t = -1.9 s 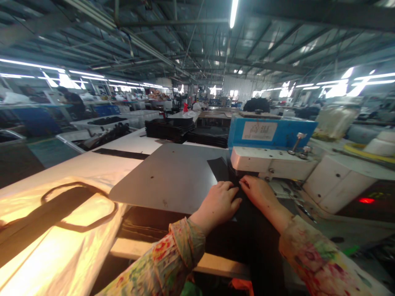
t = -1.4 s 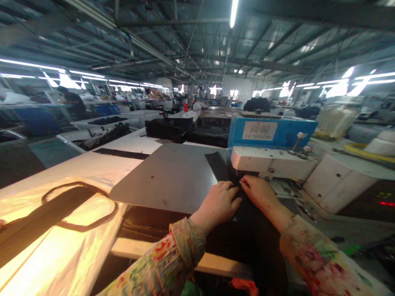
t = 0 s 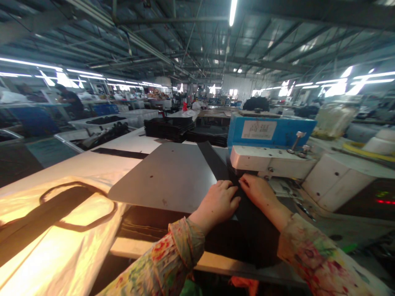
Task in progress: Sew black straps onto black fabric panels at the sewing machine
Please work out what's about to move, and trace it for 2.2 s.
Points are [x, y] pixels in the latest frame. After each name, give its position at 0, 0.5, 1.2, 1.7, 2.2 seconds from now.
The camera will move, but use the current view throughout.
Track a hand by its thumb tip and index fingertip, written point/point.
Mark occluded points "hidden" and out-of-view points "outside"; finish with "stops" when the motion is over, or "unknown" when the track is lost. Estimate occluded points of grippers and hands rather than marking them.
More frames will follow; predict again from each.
black fabric strip: [239, 192] [230, 177] [221, 166] [216, 160] [211, 155]
left hand: [241, 199]/[240, 190] [241, 199]/[240, 191] [239, 198]/[240, 190] [228, 189]/[233, 186] [219, 176]/[220, 176]

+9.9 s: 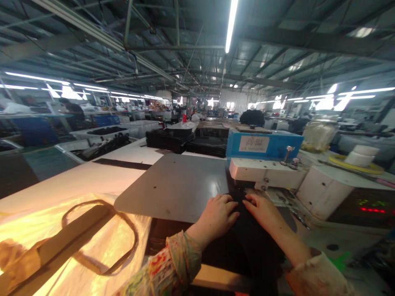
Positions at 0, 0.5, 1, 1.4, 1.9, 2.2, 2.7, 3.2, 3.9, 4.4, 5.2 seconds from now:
black fabric strip: [258, 255] [259, 258] [263, 257] [264, 255] [264, 252] [264, 250] [261, 246] [259, 240] [255, 233] [252, 227] [246, 214]
right hand: [245, 201]/[245, 199] [244, 196]/[241, 193] [243, 194]/[238, 193] [242, 193]/[238, 192] [241, 192]/[238, 191] [241, 193]/[239, 192] stops

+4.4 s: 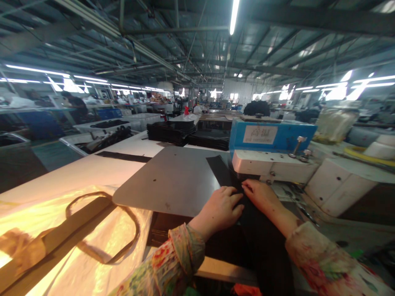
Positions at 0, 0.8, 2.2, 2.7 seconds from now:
black fabric strip: [255, 222] [249, 209] [232, 182] [224, 173]

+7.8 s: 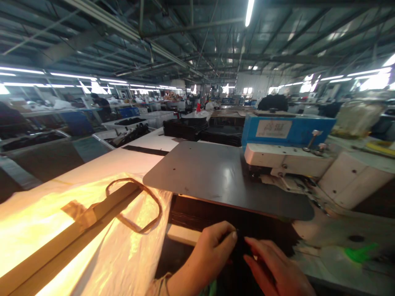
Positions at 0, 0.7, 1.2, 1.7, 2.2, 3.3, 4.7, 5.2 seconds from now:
black fabric strip: [236, 263] [242, 272] [246, 274] [234, 262] [230, 262] [250, 270] [254, 285] [265, 286]
left hand: [236, 234]/[236, 244] [236, 251]/[240, 256] [233, 259]/[243, 252] [229, 231]/[231, 235] [229, 231]/[228, 233] [240, 254]/[249, 261] [257, 270]/[258, 262] [253, 263]/[254, 271]
right hand: [248, 258]/[241, 239] [246, 245]/[240, 249] [243, 238]/[238, 242] [240, 244]/[234, 236] [237, 246]/[234, 254] [253, 273]/[248, 258] [257, 261]/[248, 257] [284, 272]/[272, 266]

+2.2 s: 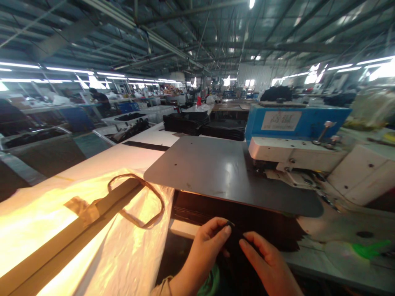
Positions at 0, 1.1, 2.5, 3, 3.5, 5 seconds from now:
black fabric strip: [235, 259] [256, 268] [260, 283] [272, 283] [262, 281] [252, 277]
plastic squeeze bottle with green nozzle: [347, 258] [347, 258] [347, 258] [347, 258] [349, 255] [302, 246]
left hand: [233, 228]/[232, 230] [245, 252]/[255, 258] [262, 268]/[263, 259] [259, 260]/[259, 268] [257, 250]/[258, 258] [248, 244]/[243, 254]
right hand: [241, 243]/[238, 250] [259, 270]/[253, 254] [263, 258]/[253, 254] [290, 268]/[277, 262] [334, 253]/[352, 250] [329, 270]/[291, 233]

